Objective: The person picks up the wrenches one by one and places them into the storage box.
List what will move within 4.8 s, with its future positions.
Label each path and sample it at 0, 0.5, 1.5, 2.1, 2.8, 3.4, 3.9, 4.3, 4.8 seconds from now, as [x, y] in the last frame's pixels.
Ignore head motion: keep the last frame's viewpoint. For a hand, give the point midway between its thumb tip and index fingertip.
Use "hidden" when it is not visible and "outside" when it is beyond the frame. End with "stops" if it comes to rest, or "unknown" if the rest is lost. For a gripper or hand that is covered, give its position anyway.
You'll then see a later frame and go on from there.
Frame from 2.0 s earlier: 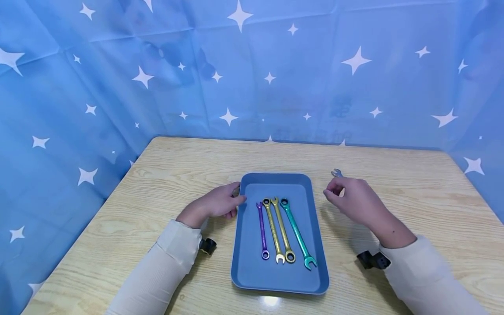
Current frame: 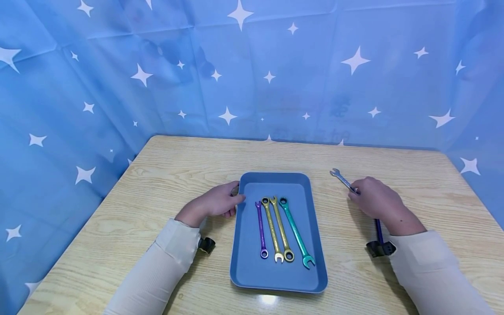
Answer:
silver open-ended wrench: [348, 185] [346, 189] [345, 200] [343, 201] [342, 203] [333, 204] [327, 191] [325, 189] [323, 192]
right hand: [357, 199] [355, 197] [356, 213] [355, 214] [355, 214] [344, 214] [338, 204] [336, 205] [331, 207]

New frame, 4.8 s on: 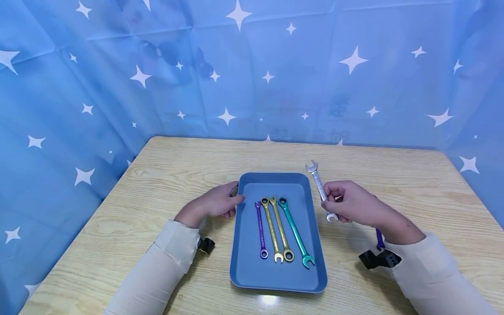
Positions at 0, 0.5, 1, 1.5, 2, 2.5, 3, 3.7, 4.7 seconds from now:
silver open-ended wrench: [322, 192] [315, 195] [316, 195] [316, 198] [313, 201] [311, 204] [308, 206] [305, 210] [299, 217]
right hand: [330, 207] [322, 206] [319, 199] [318, 203] [316, 203] [315, 208] [310, 206] [307, 208] [303, 216]

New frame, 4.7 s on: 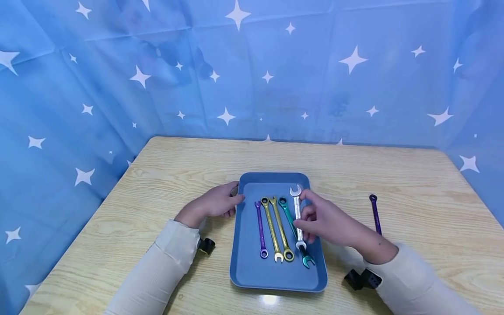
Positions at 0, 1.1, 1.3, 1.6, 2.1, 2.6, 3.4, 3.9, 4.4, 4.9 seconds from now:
silver open-ended wrench: [298, 217] [290, 221] [290, 222] [291, 223] [290, 223] [290, 225] [289, 225] [287, 227] [284, 227] [281, 229]
right hand: [302, 215] [294, 218] [293, 218] [292, 217] [290, 219] [290, 220] [291, 221] [289, 224] stops

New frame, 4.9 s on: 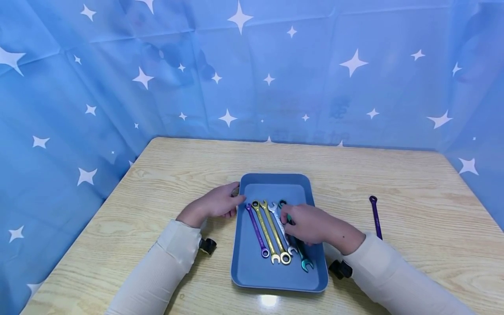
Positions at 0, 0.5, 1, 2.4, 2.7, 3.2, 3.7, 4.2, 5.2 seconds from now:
right hand: [290, 227] [296, 219] [337, 211] [378, 215] [377, 219] [378, 223] [381, 225] stops

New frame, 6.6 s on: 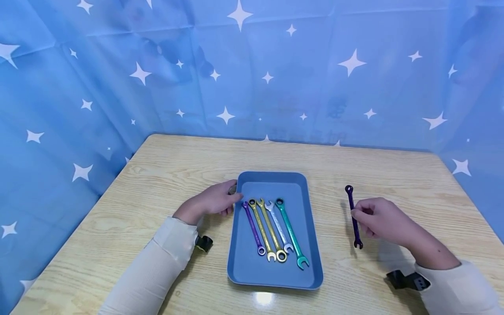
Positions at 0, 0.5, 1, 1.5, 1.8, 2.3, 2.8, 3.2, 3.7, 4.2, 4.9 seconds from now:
dark purple combination wrench: [354, 217] [346, 219] [341, 223] [337, 225] [333, 223] [322, 222] [312, 221] [309, 222] [306, 225] [302, 226] [302, 228]
right hand: [361, 219] [355, 222] [350, 226] [347, 228] [345, 226] [332, 226] [319, 226] [316, 226] [312, 228] stops

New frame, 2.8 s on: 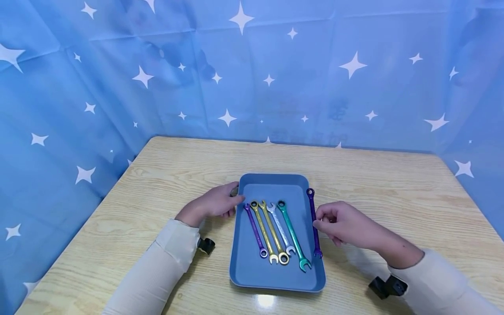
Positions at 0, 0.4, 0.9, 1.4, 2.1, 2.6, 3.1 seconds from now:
dark purple combination wrench: [314, 223] [311, 224] [308, 227] [304, 228] [304, 230] stops
right hand: [322, 227] [318, 228] [314, 230] [312, 232] stops

